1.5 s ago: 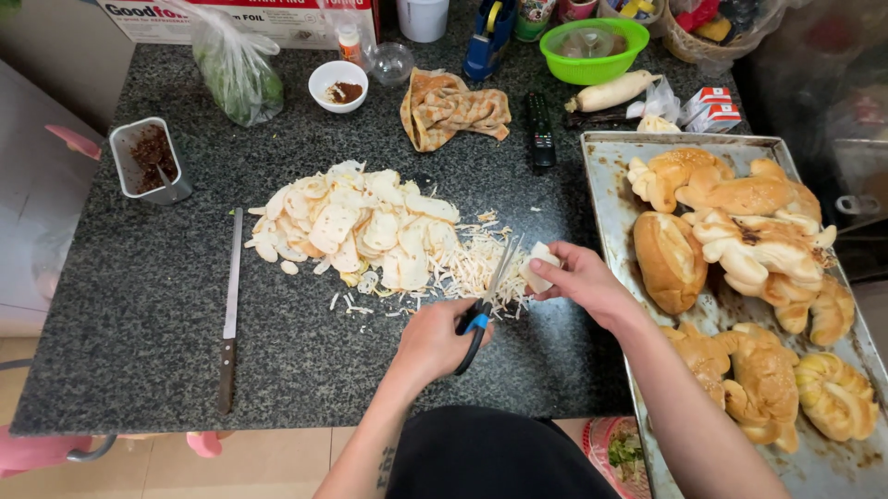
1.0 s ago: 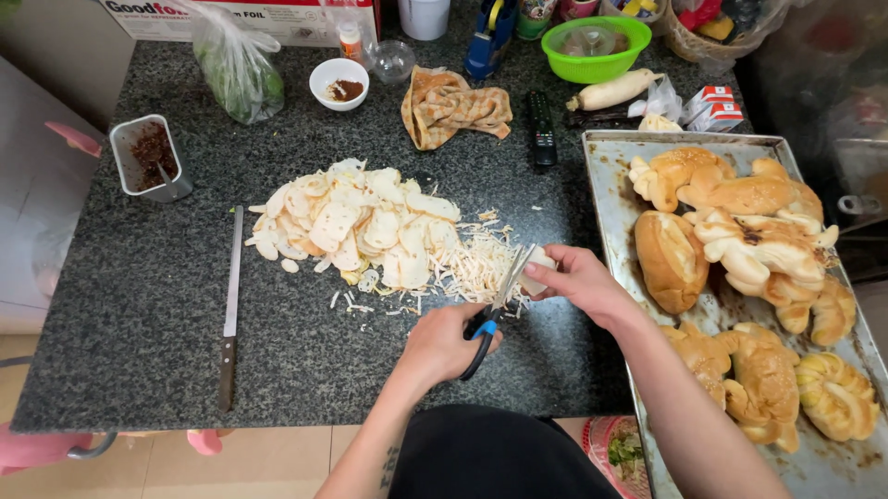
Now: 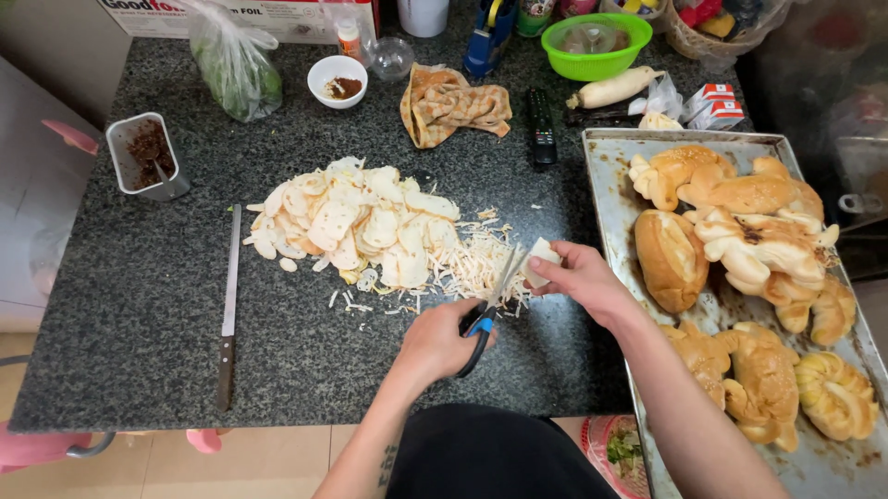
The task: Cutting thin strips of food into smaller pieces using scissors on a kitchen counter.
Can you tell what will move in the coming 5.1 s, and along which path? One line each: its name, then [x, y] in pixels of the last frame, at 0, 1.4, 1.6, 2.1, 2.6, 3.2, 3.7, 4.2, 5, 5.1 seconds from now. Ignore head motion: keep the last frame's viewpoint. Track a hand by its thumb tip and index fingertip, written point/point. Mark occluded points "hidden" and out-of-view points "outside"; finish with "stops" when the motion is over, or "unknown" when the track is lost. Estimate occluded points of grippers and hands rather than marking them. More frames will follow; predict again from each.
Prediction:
left hand: [494, 333]/[485, 307] [494, 334]/[487, 305] [498, 335]/[490, 308] [495, 339]/[492, 325] [494, 333]/[491, 316] [500, 338]/[492, 314] [497, 340]/[493, 332] [493, 332]/[486, 304] [493, 339]/[489, 335] [495, 342]/[488, 342]

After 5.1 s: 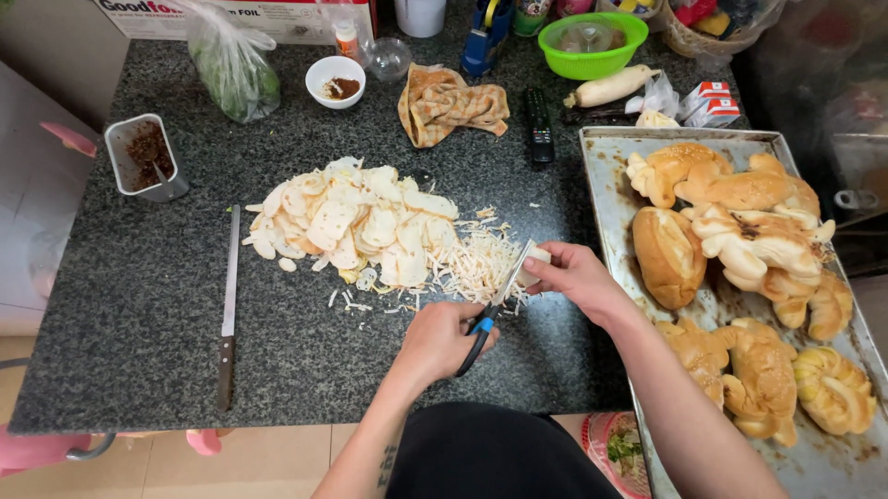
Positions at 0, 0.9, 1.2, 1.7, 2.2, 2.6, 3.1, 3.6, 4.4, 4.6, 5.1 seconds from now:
left hand: [492, 340]/[486, 340] [499, 339]/[489, 325] [496, 338]/[489, 325] [498, 339]/[486, 334] [497, 339]/[487, 335] [495, 336]/[489, 333] [493, 324]/[489, 315] [496, 336]/[488, 318] [499, 339]/[497, 333] [496, 330]/[494, 316] [498, 337]/[489, 310]

